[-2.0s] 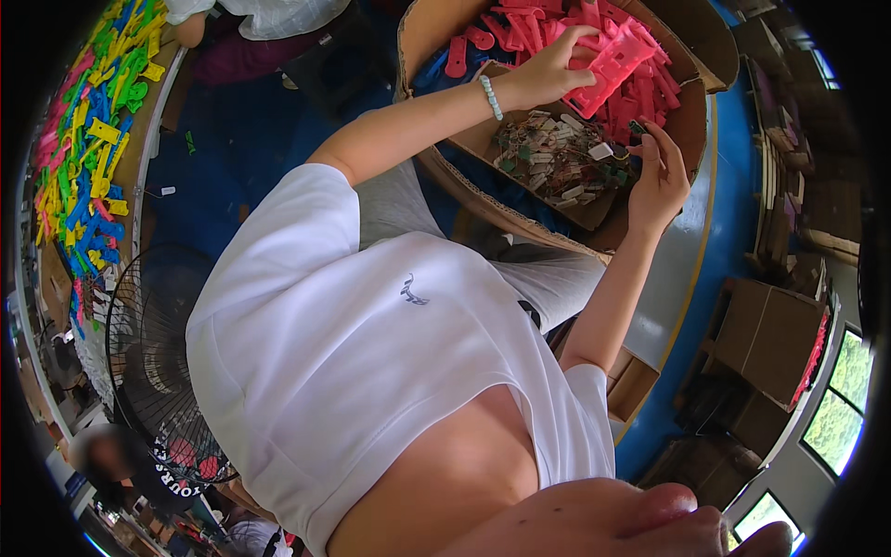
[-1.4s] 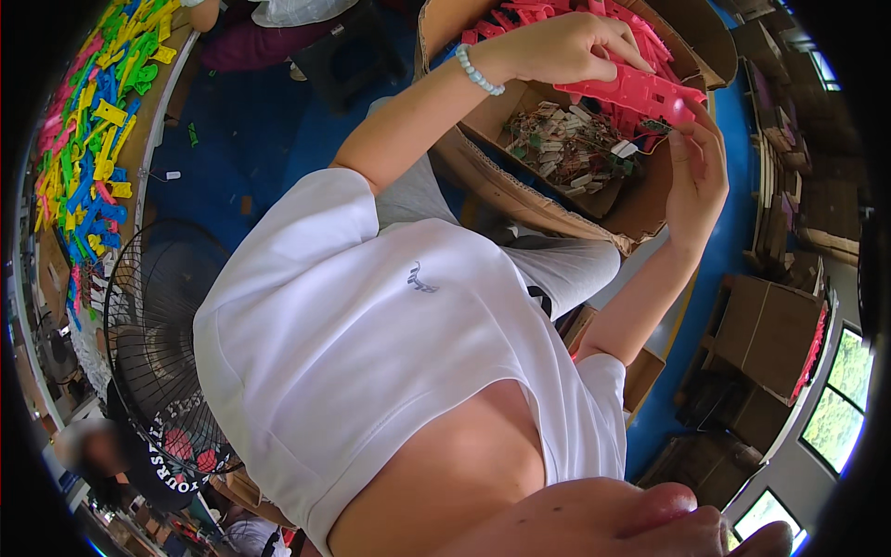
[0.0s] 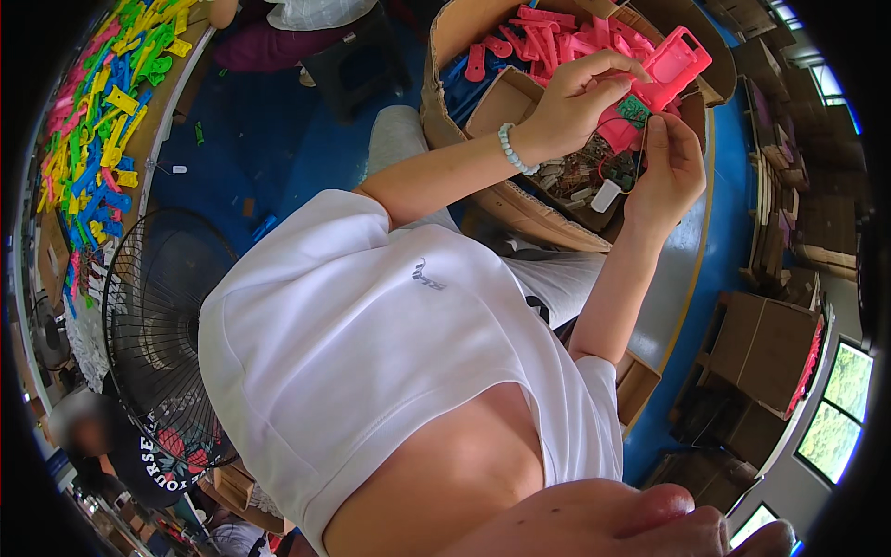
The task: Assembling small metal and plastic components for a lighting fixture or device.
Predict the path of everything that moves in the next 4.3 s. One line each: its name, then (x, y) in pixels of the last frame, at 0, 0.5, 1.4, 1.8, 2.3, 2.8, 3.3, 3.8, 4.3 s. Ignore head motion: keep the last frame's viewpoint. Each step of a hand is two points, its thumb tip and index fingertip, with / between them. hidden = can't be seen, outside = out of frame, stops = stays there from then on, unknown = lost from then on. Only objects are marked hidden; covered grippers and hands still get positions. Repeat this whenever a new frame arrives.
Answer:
pink plastic casing: (654, 88) (656, 91) (615, 62) (618, 90) (629, 107) (618, 137) (643, 163) (618, 131) (610, 113)
green circuit board with wired white piece: (633, 110) (635, 115) (608, 83) (600, 108) (605, 131) (595, 155) (609, 183) (590, 147) (594, 132)
left hand: (630, 89)/(644, 79) (632, 99)/(648, 83) (616, 64)/(623, 38) (614, 84)/(622, 68) (622, 102)/(642, 95) (617, 126)/(638, 113) (627, 142)/(648, 165) (612, 124)/(611, 105) (602, 106)/(606, 95)
right hand: (655, 117)/(655, 113) (654, 120)/(666, 112) (598, 167)/(613, 138) (675, 141)/(682, 133) (709, 115)/(716, 109) (675, 104)/(674, 91) (666, 122)/(681, 112) (637, 134)/(638, 115) (596, 142)/(618, 129)

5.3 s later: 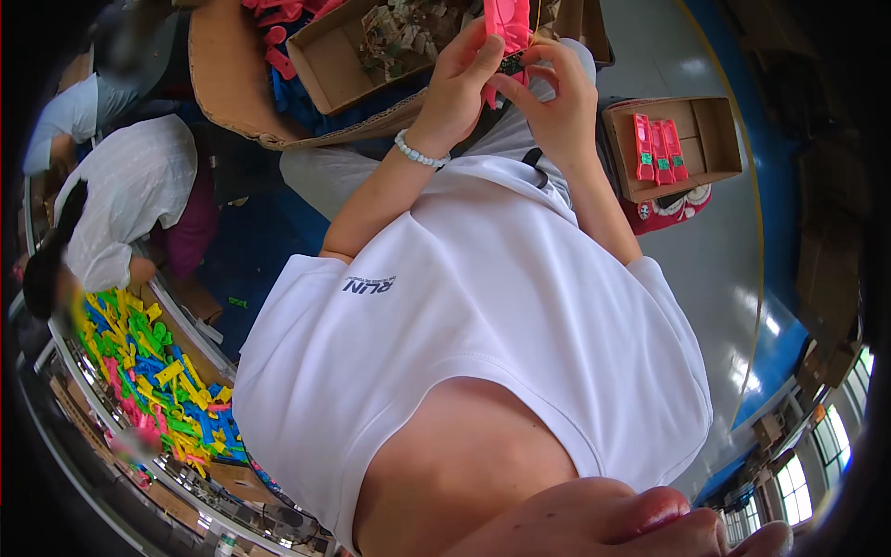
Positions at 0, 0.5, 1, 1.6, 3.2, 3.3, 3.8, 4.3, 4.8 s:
pink plastic casing: (507, 36) (712, 129) (673, 140) (676, 147) stops
green circuit board with wired white piece: (510, 64) (711, 147) (680, 153) (684, 160) (684, 160) (684, 160) hidden hidden hidden
pink casing with fitted circuit board: (643, 148) (643, 148) (643, 148) (635, 143) (626, 157) (631, 168) stops
left hand: (493, 39)/(513, 20) (515, 66)/(526, 53) (455, 71)/(469, 57) (464, 74)/(478, 61) (475, 79)/(488, 70) (472, 82)/(486, 71) (431, 51)/(447, 39) (295, 10)/outside outside
right hand: (498, 79)/(523, 52) (701, 143)/(712, 143) (670, 154)/(676, 148) (633, 162)/(641, 158) (631, 182)/(634, 189) (640, 192)/(645, 190) (666, 153)/(684, 148) (676, 136)/(690, 124) outside

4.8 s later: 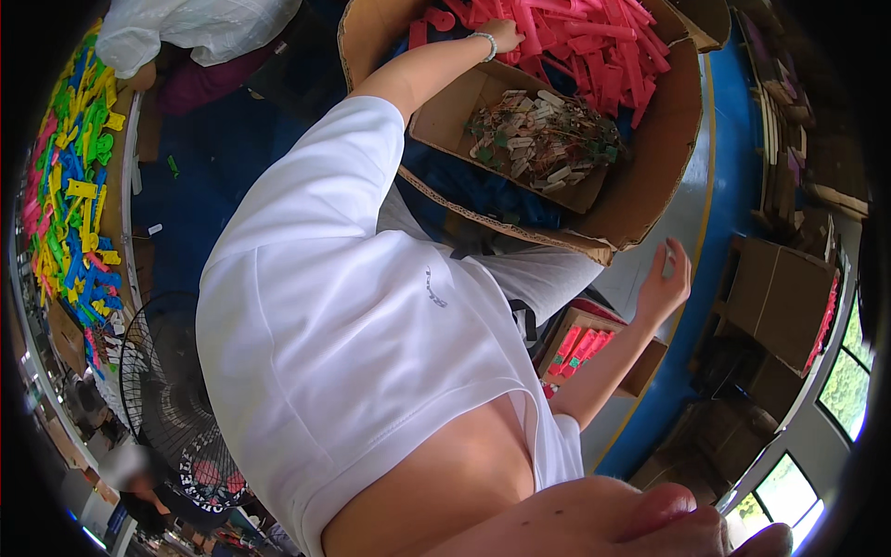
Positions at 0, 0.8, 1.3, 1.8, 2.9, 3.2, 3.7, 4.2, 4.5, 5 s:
pink plastic casing: hidden (489, 25) (594, 46) (609, 57) (599, 74) (578, 92) (542, 11) (582, 47) (580, 54) (588, 69)
green circuit board with wired white piece: hidden (587, 93) (596, 101) (626, 106) (611, 97) (632, 98) (572, 96) (558, 78) (561, 85) (567, 96)
left hand: (522, 38)/(511, 31) (511, 46)/(520, 16) (587, 92)/(583, 58) (608, 84)/(620, 58) (574, 66)/(594, 36) (547, 75)/(586, 49) outside (557, 51)/(575, 9) (550, 78)/(569, 10) (556, 76)/(576, 22)
right hand: (664, 243)/(672, 236) (592, 100)/(598, 90) (607, 102)/(607, 90) (621, 103)/(626, 81) (631, 108)/(629, 93) (648, 110)/(643, 100) (601, 102)/(597, 87) (590, 82)/(590, 64) (591, 86)/(599, 70) (603, 97)/(621, 80)

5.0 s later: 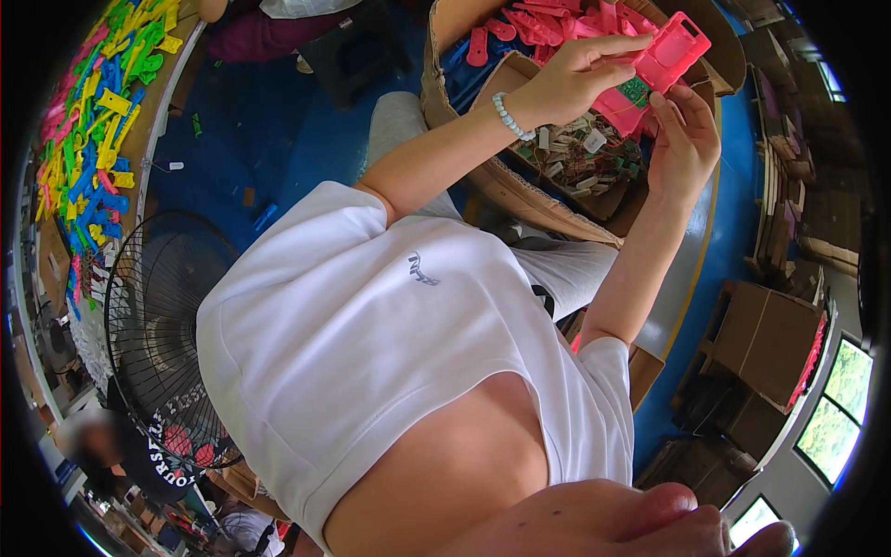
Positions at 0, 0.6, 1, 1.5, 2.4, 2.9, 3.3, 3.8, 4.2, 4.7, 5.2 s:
pink plastic casing: (651, 74) (659, 82) (657, 49) (631, 24) (634, 82) (633, 85) (638, 99) (628, 119) (632, 119) (628, 123) (651, 196)
green circuit board with wired white piece: (635, 91) (642, 97) (651, 64) (630, 38) (612, 104) (615, 110) (615, 130) (609, 136) (609, 138) (601, 140) (619, 202)
left hand: (632, 73)/(649, 41) (641, 85)/(655, 51) (646, 41)/outside (626, 18)/outside (622, 80)/(632, 54) (628, 87)/(638, 61) (636, 112)/(644, 77) (627, 104)/(645, 88) (621, 101)/(649, 89) (619, 113)/(633, 105) (639, 192)/(649, 162)
right hand: (659, 96)/(671, 87) (664, 106)/(674, 98) (666, 137)/(692, 118) (597, 138)/(624, 121) (686, 81)/(696, 74) (694, 88)/(703, 74) (689, 92)/(694, 75) (694, 96)/(701, 78) (686, 97)/(698, 74) (649, 113)/(656, 95) (662, 196)/(670, 182)

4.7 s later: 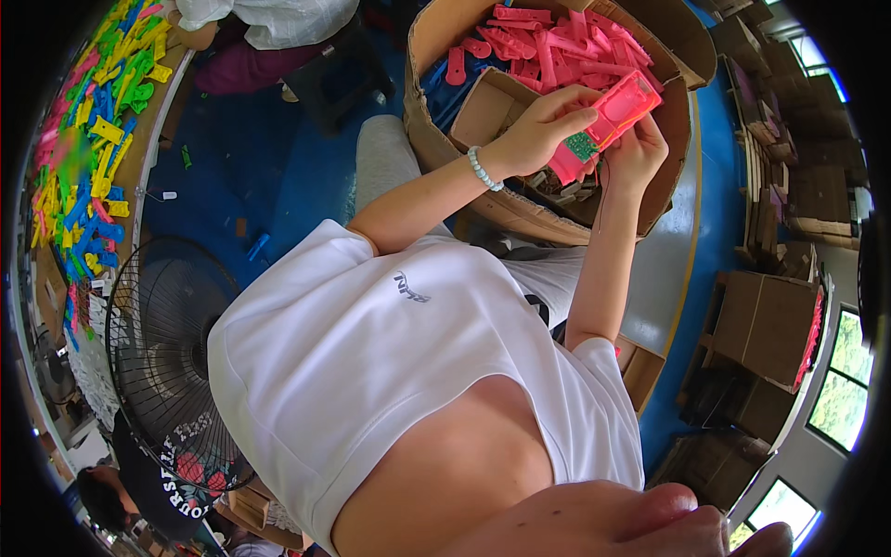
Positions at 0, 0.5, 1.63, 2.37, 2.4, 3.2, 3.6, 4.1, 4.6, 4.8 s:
pink plastic casing: (604, 125) (633, 194) (604, 375) hidden hidden hidden hidden hidden hidden hidden
green circuit board with wired white piece: (581, 145) (602, 203) (600, 387) hidden hidden hidden hidden hidden hidden hidden
pink plastic casing: hidden hidden hidden hidden hidden (576, 59) (613, 72) (598, 52) (565, 62) (607, 69)
green circuit board with wired white piece: hidden hidden hidden (597, 154) (597, 154) (602, 122) (613, 107) (610, 101) (617, 115) (617, 117)
left hand: (595, 117)/(607, 108) (621, 191)/(628, 161) (463, 40)/(464, 31) (497, 48)/(494, 52) (499, 44)/(497, 47) (587, 94)/(578, 73) (606, 109)/(601, 80) (594, 71)/(581, 48) (578, 76)/(568, 55) (601, 110)/(597, 74)
right hand: (624, 115)/(630, 97) (644, 192)/(650, 178) (615, 371)/(617, 371) (614, 171)/(617, 160) (606, 162)/(609, 154) (598, 130)/(605, 116) (616, 113)/(619, 102) (618, 110)/(618, 97) (629, 116)/(623, 104) (629, 115)/(623, 103)

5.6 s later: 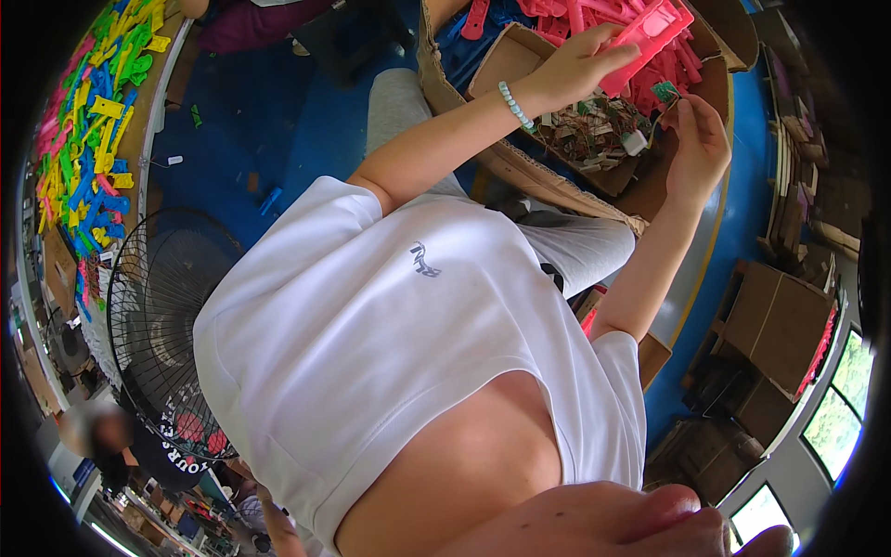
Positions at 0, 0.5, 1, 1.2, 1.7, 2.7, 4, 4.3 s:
pink plastic casing: (643, 43) (659, 60) (678, 73) (680, 74) (680, 68) (673, 69) (683, 82) (672, 88)
green circuit board with wired white piece: (665, 93) (638, 83) (652, 95) (654, 97) (654, 95) (646, 96) (651, 106) (640, 109)
left hand: (632, 59)/(635, 48) (634, 60)/(651, 48) (651, 82)/(663, 56) (652, 83)/(666, 48) (646, 81)/(672, 60) (636, 74)/(660, 60) (645, 87)/(674, 77) (637, 92)/(665, 81)
right hand: (678, 100)/(677, 92) (660, 91)/(660, 84) (671, 100)/(673, 95) (673, 103)/(676, 98) (675, 99)/(676, 96) (666, 98)/(682, 95) (660, 99)/(684, 106) (650, 101)/(670, 116)

